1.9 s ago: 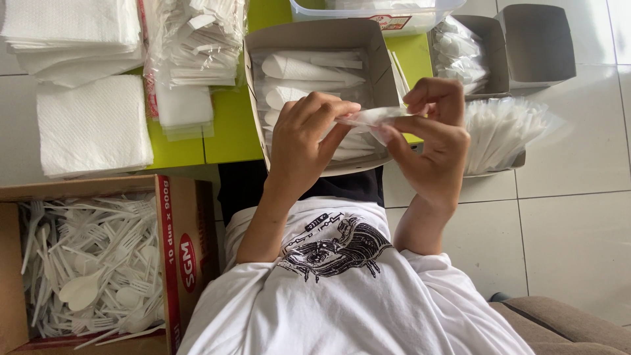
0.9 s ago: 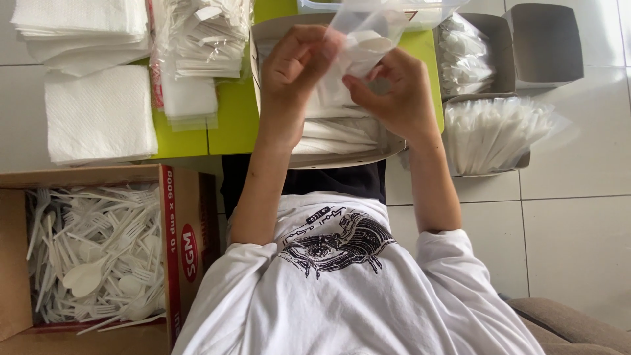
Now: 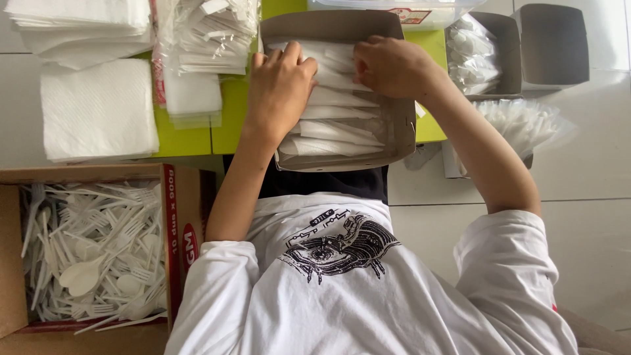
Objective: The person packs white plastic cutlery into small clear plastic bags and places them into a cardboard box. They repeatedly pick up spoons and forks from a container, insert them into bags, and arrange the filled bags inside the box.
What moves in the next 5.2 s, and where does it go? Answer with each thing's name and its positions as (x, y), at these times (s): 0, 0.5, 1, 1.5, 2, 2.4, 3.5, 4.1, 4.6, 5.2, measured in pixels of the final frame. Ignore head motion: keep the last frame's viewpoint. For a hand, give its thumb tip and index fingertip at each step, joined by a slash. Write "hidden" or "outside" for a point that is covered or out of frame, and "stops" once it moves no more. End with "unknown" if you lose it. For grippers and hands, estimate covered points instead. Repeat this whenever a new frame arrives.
clear bag of napkin-wrapped cutlery: hidden hidden hidden hidden hidden (340, 113) (357, 114) (358, 119) (373, 146) (368, 156)
paper-wrapped toothpick: hidden hidden hidden hidden hidden hidden hidden (428, 115) (439, 57) (409, 105)
left hand: (313, 83)/(309, 73) (288, 82)/(276, 88) (327, 63)/(329, 8) (343, 49)/outside (371, 44)/outside (332, 96)/(325, 57) (370, 104)/(355, 60) (374, 108)/(361, 64) (389, 149)/(391, 98) (383, 156)/(391, 120)
right hand: (356, 78)/(363, 70) (377, 91)/(372, 84) (418, 2)/outside outside unknown

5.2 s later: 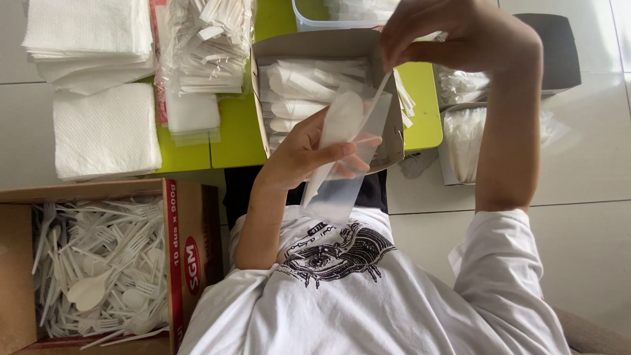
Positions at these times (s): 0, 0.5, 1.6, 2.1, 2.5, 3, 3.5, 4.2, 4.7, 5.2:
clear bag of napkin-wrapped cutlery: (341, 150) (334, 145) (330, 148) (330, 148) (283, 97) (302, 81) (310, 78) (318, 82) stops
paper-wrapped toothpick: (375, 102) (364, 123) (340, 152) (330, 159) hidden hidden hidden hidden hidden hidden
left hand: (352, 148)/(363, 117) (346, 148)/(356, 104) (338, 147)/(340, 102) (340, 145)/(339, 99) (285, 98)/(268, 56) (218, 61)/(211, 29) (305, 113)/(312, 99) (300, 125)/(300, 128) (325, 34)/(327, 4) (332, 28)/outside
right hand: (399, 58)/(387, 63) (386, 79)/(373, 85) (373, 135)/(355, 131) (366, 124)/(356, 127) (323, 120)/(327, 94) (348, 75)/(341, 74) (343, 108)/(343, 92) (349, 133)/(344, 126) outside outside

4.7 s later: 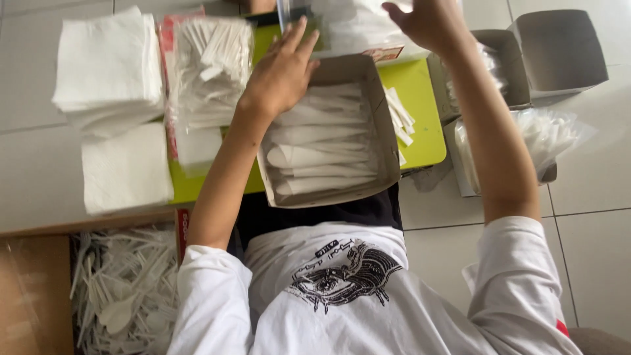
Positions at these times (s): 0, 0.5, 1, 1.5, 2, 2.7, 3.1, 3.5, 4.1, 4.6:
clear bag of napkin-wrapped cutlery: hidden outside (344, 20) (321, 166) (345, 188) (320, 202) (317, 196) (314, 202) (295, 108) (319, 152)
paper-wrapped toothpick: hidden hidden hidden (404, 116) (417, 98) (368, 163) (340, 190) (334, 214) hidden hidden
left hand: (317, 66)/(317, 37) (325, 59)/(319, 27) (322, 42)/(285, 5) (312, 135)/(319, 117) (356, 176)/(345, 128) (334, 204)/(337, 147) (328, 198)/(328, 147) (328, 198)/(326, 143) (269, 118)/(231, 67) (310, 173)/(310, 145)
right hand: (381, 6)/(411, 11) (382, 18)/outside (374, 5)/outside (413, 128)/(417, 115) (446, 117)/(441, 112) (384, 119)/(375, 129) (347, 153)/(344, 150) (357, 188)/(338, 177) (327, 120)/(346, 119) (343, 160)/(341, 150)

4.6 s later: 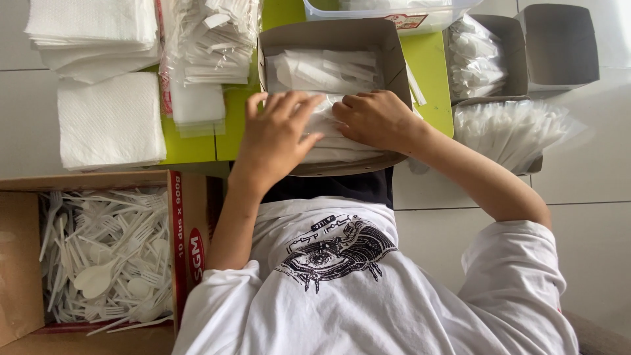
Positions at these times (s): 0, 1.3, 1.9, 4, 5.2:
clear bag of napkin-wrapped cutlery: hidden hidden hidden outside (362, 84)
left hand: (313, 134)/(317, 103) (306, 123)/(307, 120) (311, 119)/(314, 127) (361, 17)/outside (345, 82)/(348, 80)
right hand: (345, 126)/(345, 114) (387, 104)/(383, 102) (358, 119)/(353, 115) outside (427, 97)/(432, 87)

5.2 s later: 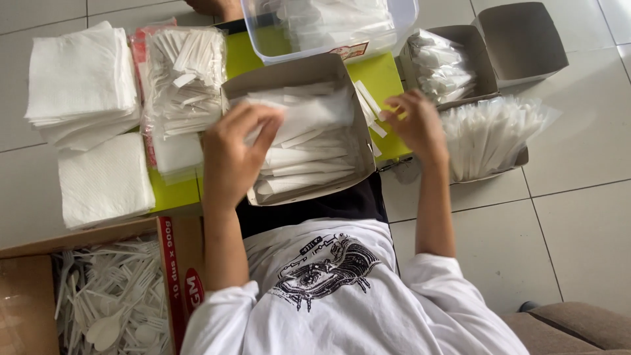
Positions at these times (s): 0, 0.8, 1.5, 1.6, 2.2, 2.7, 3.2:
clear bag of napkin-wrapped cutlery: (298, 114) (306, 155) (308, 158) (310, 158) (296, 161) (308, 146) (302, 135)
paper-wrapped toothpick: (370, 101) (389, 144) (329, 145) (327, 143) hidden hidden hidden
left hand: (282, 115)/(286, 114) (289, 152)/(295, 143) (302, 160)/(304, 145) (301, 158)/(303, 144) (304, 158)/(297, 135) (300, 157)/(286, 140) (260, 120)/(256, 113)
right hand: (382, 113)/(385, 102) (426, 151)/(420, 144) (360, 141)/(358, 138) (353, 140)/(351, 140) (316, 146)/(299, 153) (300, 165)/(311, 135) (310, 152)/(317, 139)

